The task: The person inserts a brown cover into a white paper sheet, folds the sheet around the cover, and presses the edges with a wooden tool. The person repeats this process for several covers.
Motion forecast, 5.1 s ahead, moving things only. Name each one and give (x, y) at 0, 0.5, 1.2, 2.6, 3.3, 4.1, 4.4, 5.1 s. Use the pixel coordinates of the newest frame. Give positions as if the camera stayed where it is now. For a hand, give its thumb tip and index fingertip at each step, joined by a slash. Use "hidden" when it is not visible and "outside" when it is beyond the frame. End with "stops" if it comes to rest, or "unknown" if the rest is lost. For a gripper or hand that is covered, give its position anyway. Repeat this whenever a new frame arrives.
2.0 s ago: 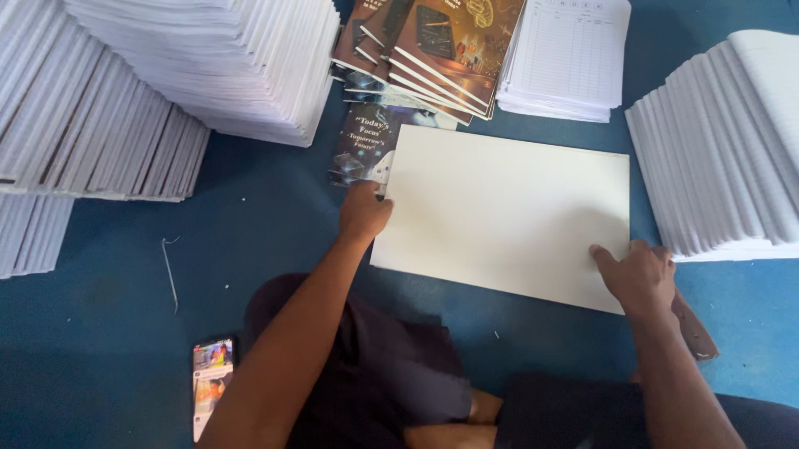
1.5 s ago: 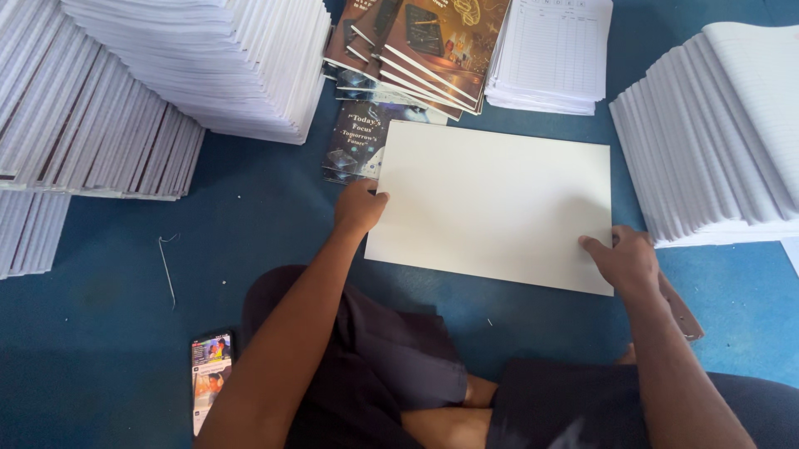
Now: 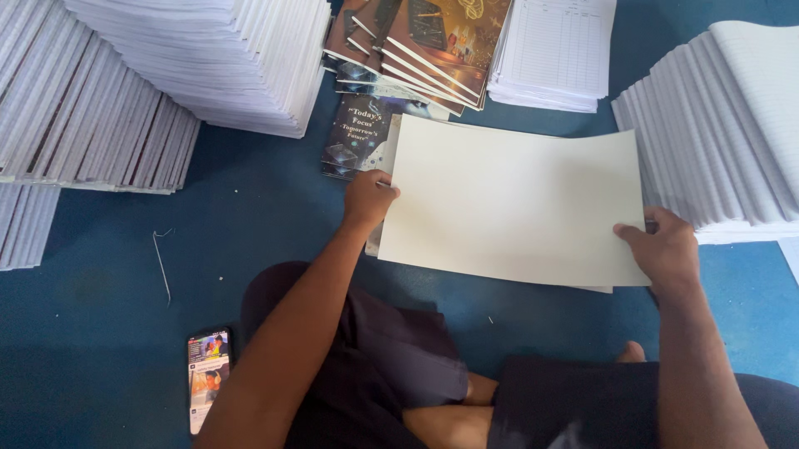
brown notebook cover with white inside: (514, 203) (523, 195) (482, 175) (473, 200) (473, 199) (473, 200) (469, 203) (475, 198)
left hand: (396, 191)/(393, 185) (410, 190)/(407, 185) (414, 195)/(412, 176) (422, 197)/(414, 187) (417, 197)/(415, 184) (420, 186)/(424, 174) (431, 196)/(424, 188) (444, 223)/(425, 180)
right hand: (619, 227)/(632, 223) (657, 176)/(619, 174) (493, 208)/(520, 151) (466, 222)/(490, 174) (462, 226)/(485, 176) (454, 224)/(483, 176) (459, 218)/(484, 173) (648, 276)/(655, 271)

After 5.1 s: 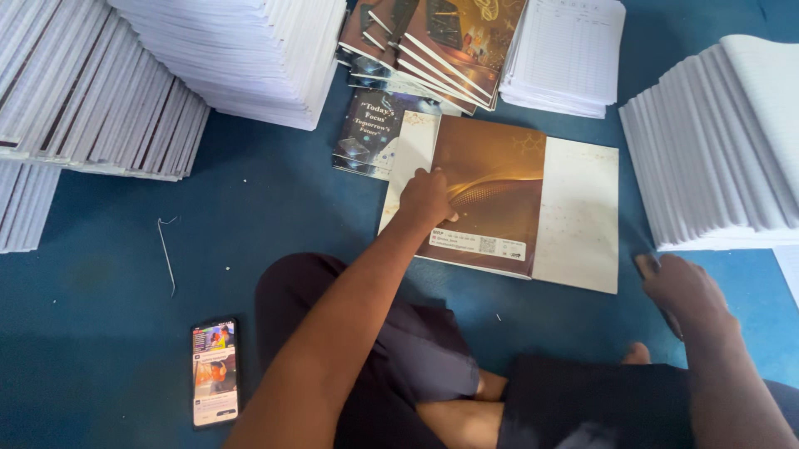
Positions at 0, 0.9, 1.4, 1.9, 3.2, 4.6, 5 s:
flat wooden creasing tool: (659, 293) (549, 229) (542, 204) (552, 142) (538, 257) (656, 274) (656, 274)
left hand: (455, 221)/(438, 177) (456, 219)/(450, 187) (466, 193)/(485, 180) (473, 190)/(486, 181) (467, 191)/(481, 177) (457, 217)/(463, 178) (459, 212)/(458, 187)
right hand: (652, 279)/(658, 274) (550, 233)/(531, 209) (543, 221)/(533, 193) (549, 155)/(548, 128) (536, 265)/(518, 238) (551, 237)/(570, 223) (536, 232)/(538, 225)

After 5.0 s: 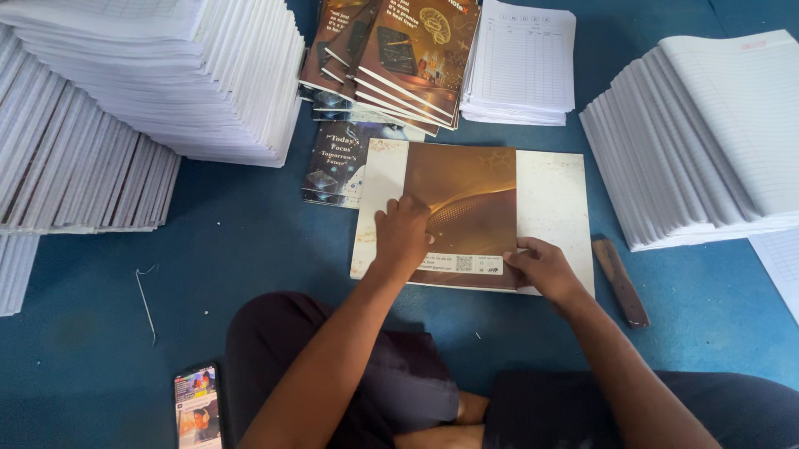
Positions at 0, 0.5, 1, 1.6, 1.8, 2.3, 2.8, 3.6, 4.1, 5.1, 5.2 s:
brown notebook cover with white inside: (461, 213) (466, 212) (465, 204) (442, 118) (425, 93) (421, 54) stops
brown notebook cover with stained white inside: (549, 207) (549, 207) (549, 207) (549, 207) (549, 207) (549, 207) (549, 207) (477, 223) (477, 235) stops
left hand: (430, 240)/(426, 215) (495, 281)/(462, 235) (485, 272)/(482, 255) (405, 169)/(404, 154) (384, 129)/(385, 127) (391, 84)/(397, 88) (400, 90)/(395, 78) (373, 216)/(365, 217) (377, 222)/(368, 221) (371, 217)/(368, 220) (370, 214)/(370, 217)
right hand: (507, 255)/(510, 245) (517, 253)/(511, 246) (530, 230)/(507, 248) (510, 244)/(509, 262) (509, 247)/(506, 257) (502, 245)/(504, 253) (498, 242)/(502, 252) (557, 248)/(591, 239) (567, 252)/(596, 253) (577, 253)/(612, 242) (577, 252)/(607, 246)

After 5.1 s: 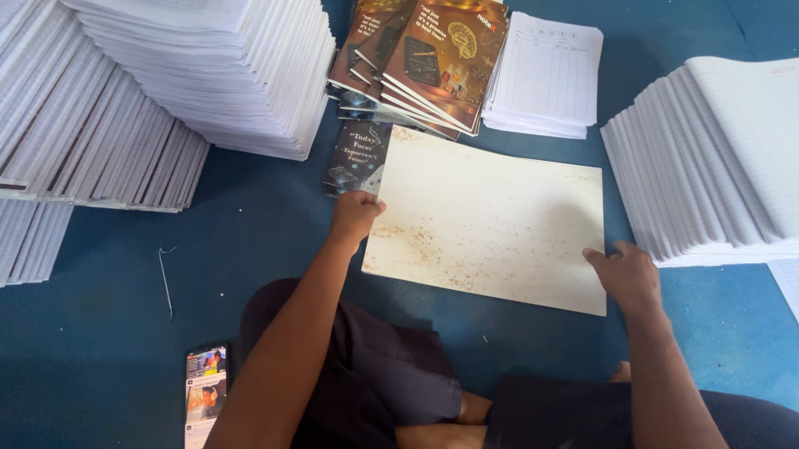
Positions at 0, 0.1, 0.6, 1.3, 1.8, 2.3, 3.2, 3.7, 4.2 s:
brown notebook cover with stained white inside: (489, 224) (487, 222) (488, 225) (523, 214) (485, 214) (477, 202) (476, 218) stops
left hand: (385, 206)/(383, 210) (384, 203)/(384, 207) (388, 210)/(386, 211) (406, 211)/(404, 203) (414, 215)/(417, 201) (413, 212)/(415, 209) (427, 220)/(417, 212) stops
right hand: (585, 254)/(621, 246) (585, 253)/(616, 250) (585, 247)/(610, 252) (649, 204)/(628, 208) (528, 208)/(531, 173) (471, 226)/(500, 171) (456, 237)/(481, 190) stops

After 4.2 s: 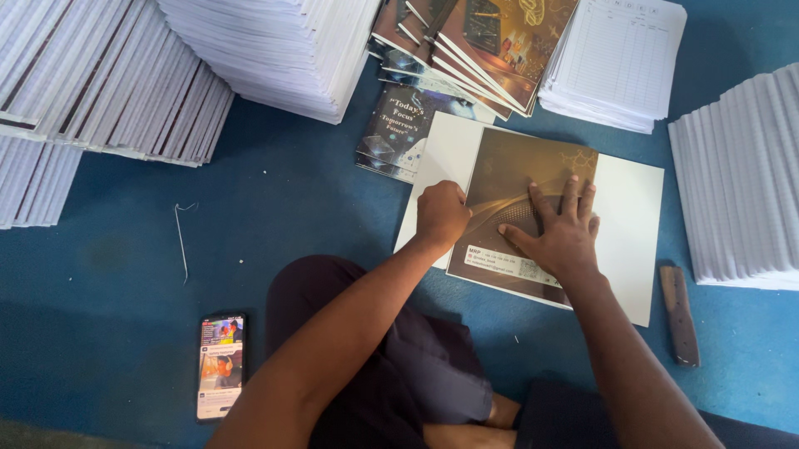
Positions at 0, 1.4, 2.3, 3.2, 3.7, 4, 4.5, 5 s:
flat wooden creasing tool: (679, 314) (679, 314) (595, 259) (602, 165) (601, 157) (593, 214) (587, 303) (659, 292)
left hand: (469, 210)/(464, 202) (486, 234)/(479, 204) (497, 212)/(499, 198) (507, 231)/(531, 205) (507, 230)/(530, 202) (504, 227)/(522, 188) (499, 221)/(517, 190) (503, 231)/(520, 193)
right hand: (499, 232)/(533, 186) (631, 239)/(636, 229) (597, 262)/(582, 233) (597, 177)/(595, 146) (598, 167)/(596, 138) (590, 225)/(571, 199) (578, 303)/(555, 277) (642, 281)/(649, 251)

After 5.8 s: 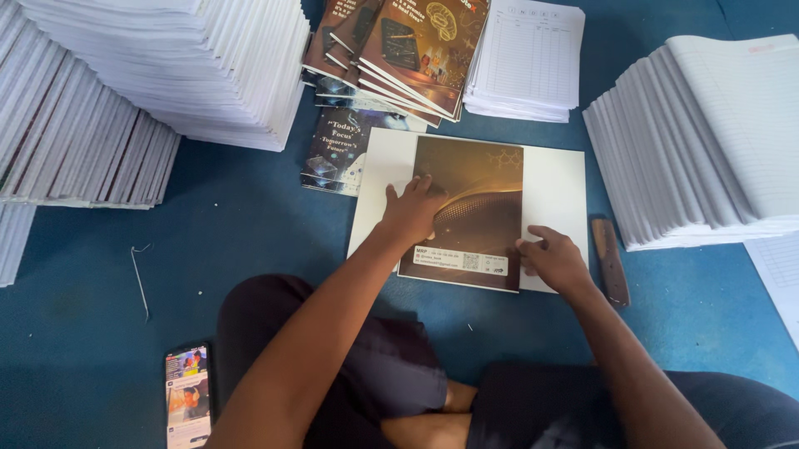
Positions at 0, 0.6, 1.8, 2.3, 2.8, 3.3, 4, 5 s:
brown notebook cover with stained white inside: (464, 212) (473, 198) (404, 45) (421, 43) stops
notebook cover sheet with white inside: (552, 206) (552, 206) (552, 206) (552, 206) (552, 206) (469, 207) (473, 211) (498, 208)
left hand: (431, 236)/(446, 195) (499, 295)/(491, 225) (387, 55)/(385, 77) (395, 74)/(393, 63) (411, 95)/(403, 87) (377, 190)/(361, 190) (367, 186)/(365, 191) (384, 202)/(395, 182)
right hand: (520, 243)/(534, 231) (527, 227)/(526, 214) (549, 239)/(570, 228) (553, 241)/(588, 225) (553, 246)/(590, 241) (560, 243)/(591, 237) (577, 233)/(585, 228) (614, 190)/(596, 202)

